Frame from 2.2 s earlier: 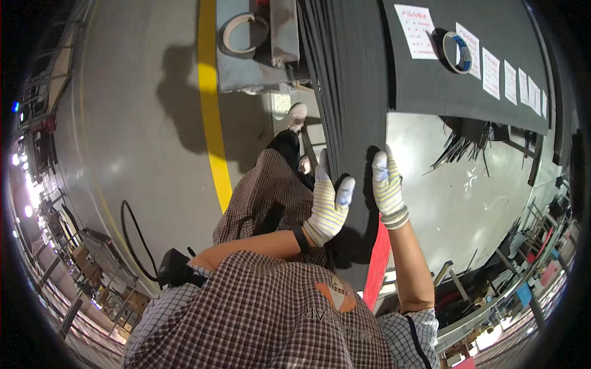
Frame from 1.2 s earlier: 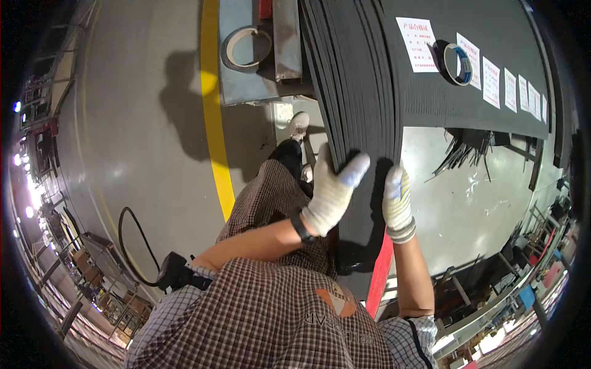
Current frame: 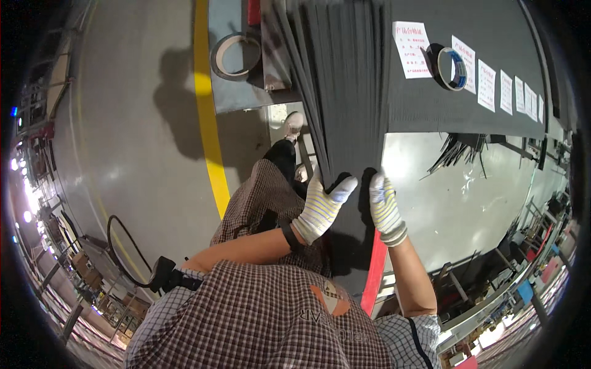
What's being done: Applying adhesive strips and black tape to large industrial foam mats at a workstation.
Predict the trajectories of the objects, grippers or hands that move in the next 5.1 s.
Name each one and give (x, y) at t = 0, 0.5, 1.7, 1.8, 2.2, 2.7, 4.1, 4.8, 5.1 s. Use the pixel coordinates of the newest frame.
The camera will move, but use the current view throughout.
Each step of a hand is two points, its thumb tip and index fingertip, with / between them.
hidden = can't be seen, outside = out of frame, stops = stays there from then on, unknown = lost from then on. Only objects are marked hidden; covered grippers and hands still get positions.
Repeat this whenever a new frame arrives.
bundle of black foam strips: (351, 138) (349, 146) (359, 150) (360, 152) (358, 155) (360, 160) (361, 194) (368, 156) (368, 156)
black tape roll with blue core: (451, 69) (451, 69) (451, 69) (451, 69) (450, 66) (402, 194) (410, 190) (315, 246) (230, 164)
left hand: (354, 175)/(341, 152) (353, 168)/(343, 153) (365, 156)/(350, 131) (363, 146)/(345, 121) (352, 127)/(346, 117) (340, 227)/(339, 186) (365, 174)/(393, 177) (307, 257)/(363, 217) (227, 166)/(219, 161)
right hand: (371, 168)/(375, 154) (374, 164)/(373, 155) (381, 154)/(369, 153) (388, 155)/(381, 153) (448, 93)/(457, 81) (391, 223)/(405, 205) (400, 200)/(409, 199) (310, 251)/(322, 237) (258, 207)/(267, 180)

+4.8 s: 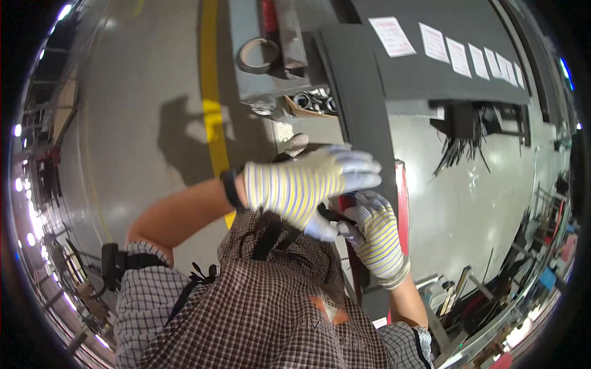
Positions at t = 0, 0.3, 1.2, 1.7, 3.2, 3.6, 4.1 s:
bundle of black foam strips: (368, 143) (368, 143) (368, 143) (376, 161) (368, 170) stops
black tape roll with blue core: (338, 218) (241, 165) (235, 99) hidden hidden hidden hidden
black tape roll with brown core: (258, 55) (258, 55) (261, 77) (431, 165) (412, 210) stops
left hand: (331, 232)/(380, 180) (241, 167)/(232, 165) (243, 105)/(244, 99) (357, 251)/(349, 226) (353, 224)/(346, 203) (358, 218)/(347, 183) (342, 153)/(320, 135)
right hand: (333, 226)/(343, 211) (278, 175)/(286, 150) (261, 114)/(267, 99) (426, 179)/(442, 152) (380, 221)/(396, 206) stops

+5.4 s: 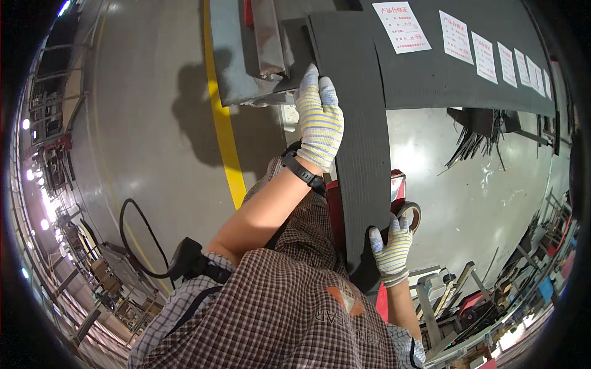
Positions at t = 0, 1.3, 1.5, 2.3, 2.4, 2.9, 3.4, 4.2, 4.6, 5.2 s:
black tape roll with brown core: (408, 218) (381, 207) (378, 209) (372, 241) (371, 241) (387, 200) (428, 212) (407, 178) (287, 192) (373, 201)
left hand: (327, 84)/(315, 69) (365, 229)/(370, 194) (362, 232)/(368, 200) (354, 241)/(356, 230) (352, 238)/(356, 225) (352, 210)/(348, 199) (317, 235)/(306, 229) (362, 173)/(368, 158) (295, 180)/(308, 170) (357, 184)/(356, 167)
right hand: (368, 231)/(390, 212) (391, 220)/(392, 196) (384, 215)/(407, 185) (399, 240)/(378, 228) (382, 253)/(368, 234) (361, 245)/(379, 216) (392, 241)/(412, 218) (343, 202)/(397, 179) (340, 199)/(393, 177) (359, 214)/(361, 193)

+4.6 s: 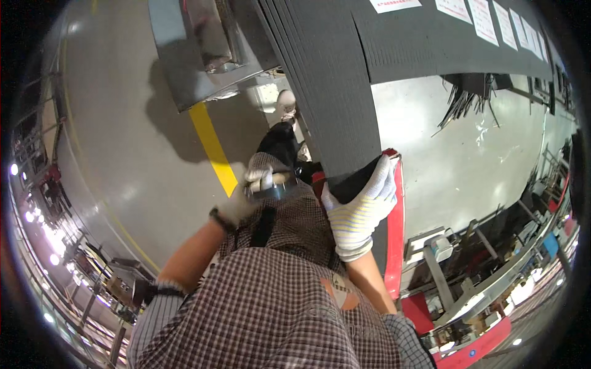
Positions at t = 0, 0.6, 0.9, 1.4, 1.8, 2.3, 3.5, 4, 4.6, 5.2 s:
bundle of black foam strips: (344, 134) (347, 137) (348, 141) (338, 127) (353, 196) (356, 204) (352, 196) (352, 196) (352, 181) (360, 198)
black tape roll with brown core: (272, 187) (366, 197) (393, 149) (391, 116) (399, 141) (404, 140) (375, 237) (390, 140) (336, 120) (338, 211)
left hand: (277, 173)/(291, 159) (347, 170)/(343, 149) (362, 188)/(342, 155) (334, 146)/(308, 110) (340, 151)/(298, 120) (358, 171)/(323, 131) (306, 265)/(297, 257) (324, 186)/(327, 177) (346, 144)/(355, 133) (349, 124)/(360, 106)
right hand: (330, 189)/(387, 159) (352, 214)/(352, 189) (394, 158)/(396, 153) (361, 132)/(377, 126) (353, 153)/(378, 147) (369, 166)/(387, 143) (367, 275)/(361, 238) (361, 177)/(410, 142) (328, 188)/(377, 160) (319, 204)/(339, 160)

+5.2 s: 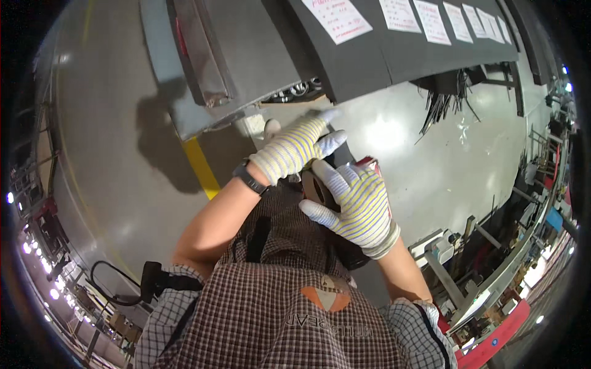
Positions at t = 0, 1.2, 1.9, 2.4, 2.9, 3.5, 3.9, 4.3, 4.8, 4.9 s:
bundle of black foam strips: (344, 198) (344, 222) (344, 222) (340, 226) (273, 142) (229, 9) stops
black tape roll with brown core: (316, 187) (408, 133) (420, 204) (402, 269) (375, 259) (397, 218) (404, 212) (413, 198) (409, 115) (420, 137)
long metal bar: (201, 48) (201, 48) outside outside stops
bundle of black foam strips with label: (344, 42) (344, 42) (344, 42) (344, 42) (344, 42) (344, 42) outside outside (337, 31) (338, 57)
left hand: (327, 139)/(335, 122) (311, 141)/(298, 101) (311, 85)/(279, 40) (295, 188)/(310, 165) (309, 229)/(318, 199) (274, 116)/(296, 117) (323, 61)/(313, 64) (329, 78)/(323, 74) (360, 113)/(348, 104) (371, 142)/(350, 128)
right hand: (309, 205)/(320, 167) (400, 128)/(401, 130) (412, 199)/(410, 195) (373, 292)/(388, 265) (321, 271)/(362, 235) (386, 212)/(389, 214) (400, 205)/(398, 212) (405, 192)/(403, 192) (379, 132)/(384, 121) (387, 168)/(397, 145)

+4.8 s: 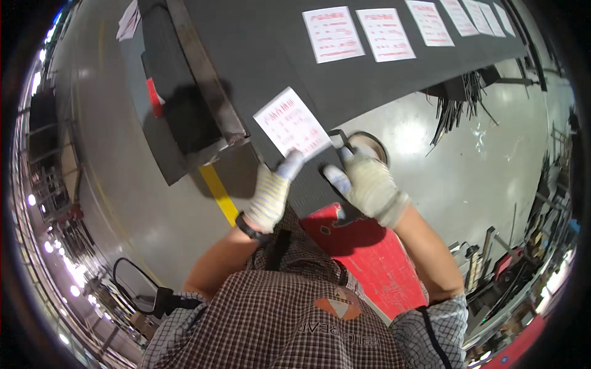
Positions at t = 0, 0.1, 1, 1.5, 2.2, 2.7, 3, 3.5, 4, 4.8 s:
black tape roll with brown core: (367, 152) (385, 174) (361, 164) (336, 189) (299, 224) (381, 150) (376, 189) (330, 227) (375, 156) (312, 205)
bundle of black foam strips with label: (263, 83) (277, 105) (305, 121) (309, 128) (294, 116) (298, 114) (306, 138) (306, 147) (306, 147) (290, 144)
left hand: (301, 161)/(299, 147) (322, 185)/(310, 166) (318, 199)/(315, 189) (324, 177)/(331, 167) (298, 202)/(312, 183) (327, 197)/(311, 164) (327, 200)/(311, 175) (309, 245)/(296, 232) (309, 186)/(305, 174) (298, 219)/(295, 198)
right hand: (328, 176)/(345, 158) (345, 207)/(364, 180) (348, 185)/(375, 149) (314, 215)/(345, 175) (302, 245)/(305, 230) (368, 151)/(369, 149) (347, 181)/(371, 183) (322, 249)/(328, 233) (358, 178)/(366, 159) (296, 212)/(321, 170)

